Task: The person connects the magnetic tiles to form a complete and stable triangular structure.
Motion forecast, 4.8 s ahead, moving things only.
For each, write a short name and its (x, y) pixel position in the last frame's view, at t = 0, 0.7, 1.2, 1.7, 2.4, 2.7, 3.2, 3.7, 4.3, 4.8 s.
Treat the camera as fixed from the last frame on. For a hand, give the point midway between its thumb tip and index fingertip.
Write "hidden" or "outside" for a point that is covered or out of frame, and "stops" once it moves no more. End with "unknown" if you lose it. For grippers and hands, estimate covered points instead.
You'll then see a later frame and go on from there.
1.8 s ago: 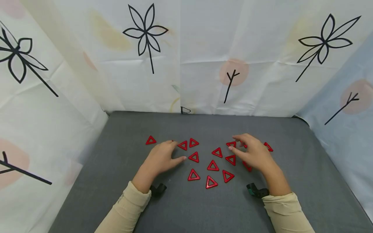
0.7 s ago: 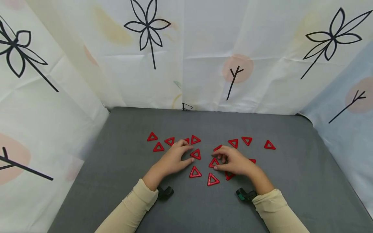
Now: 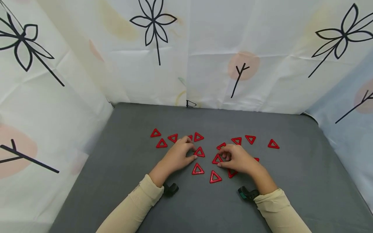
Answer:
red and yellow triangular magnetic tile: (217, 160) (216, 158) (214, 156) (208, 153) stops
red and yellow triangular magnetic tile: (198, 170) (198, 170) (198, 170) (198, 170) (198, 170) (198, 170) (197, 167) (197, 169) (191, 158) (191, 152)
left hand: (196, 155) (196, 156) (197, 156) (197, 157) (195, 162) (198, 168) (198, 168) (197, 170) (196, 161) (195, 154)
right hand: (218, 162) (218, 161) (215, 159) (208, 155) stops

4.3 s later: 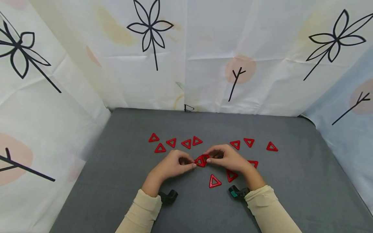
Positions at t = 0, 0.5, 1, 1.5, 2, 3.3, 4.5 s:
red and yellow triangular magnetic tile: (190, 162) (189, 157) (193, 159) (196, 159) stops
right hand: (205, 159) (205, 159) (203, 159) (201, 160) (200, 160) (201, 160) (210, 187)

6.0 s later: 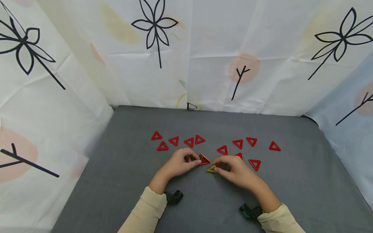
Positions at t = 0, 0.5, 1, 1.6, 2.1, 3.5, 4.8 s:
red and yellow triangular magnetic tile: (212, 170) (203, 164) (204, 162) (204, 161) (204, 161) (197, 158) (197, 158)
red and yellow triangular magnetic tile: (223, 150) (223, 150) (223, 150) (222, 150) (222, 151) (226, 154) (227, 158)
left hand: (200, 163) (199, 163) (199, 163) (199, 162) (199, 160) (229, 155) (227, 160)
right hand: (213, 169) (204, 164) (205, 161) (207, 160) (223, 150) (241, 156) (236, 159)

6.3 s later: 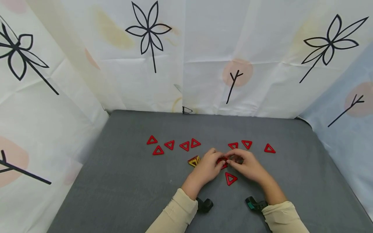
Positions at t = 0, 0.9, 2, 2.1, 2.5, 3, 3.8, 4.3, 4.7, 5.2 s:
red and yellow triangular magnetic tile: (230, 179) (230, 179) (229, 173) (229, 172) (230, 164) (231, 160) stops
left hand: (225, 161) (220, 159) (219, 157) (219, 157) (220, 159) (222, 161) (223, 162) stops
right hand: (226, 160) (231, 176) (230, 175) (230, 174) (232, 167) (232, 162) (230, 162) (229, 162) (232, 160) (248, 163)

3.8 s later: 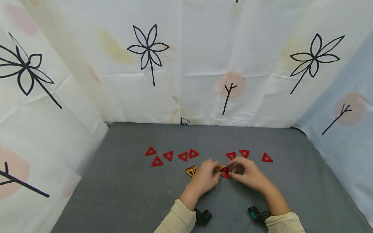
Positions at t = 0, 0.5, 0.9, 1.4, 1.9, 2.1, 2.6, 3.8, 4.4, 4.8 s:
red and yellow triangular magnetic tile: hidden hidden hidden (247, 178) (248, 179) (248, 179) (245, 176) (232, 170) stops
right hand: (228, 172) (227, 172) (230, 169) (245, 172) (250, 182) (248, 182) (243, 180) (230, 173) stops

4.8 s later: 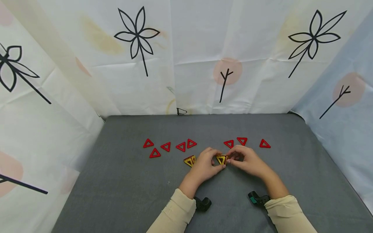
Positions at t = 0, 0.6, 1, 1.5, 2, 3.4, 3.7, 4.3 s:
left hand: (224, 161) (223, 162) (224, 162) (224, 161) (223, 162) (185, 145) (185, 146) (189, 145)
right hand: (227, 160) (227, 162) (226, 162) (226, 162) (227, 161) (231, 146) stops

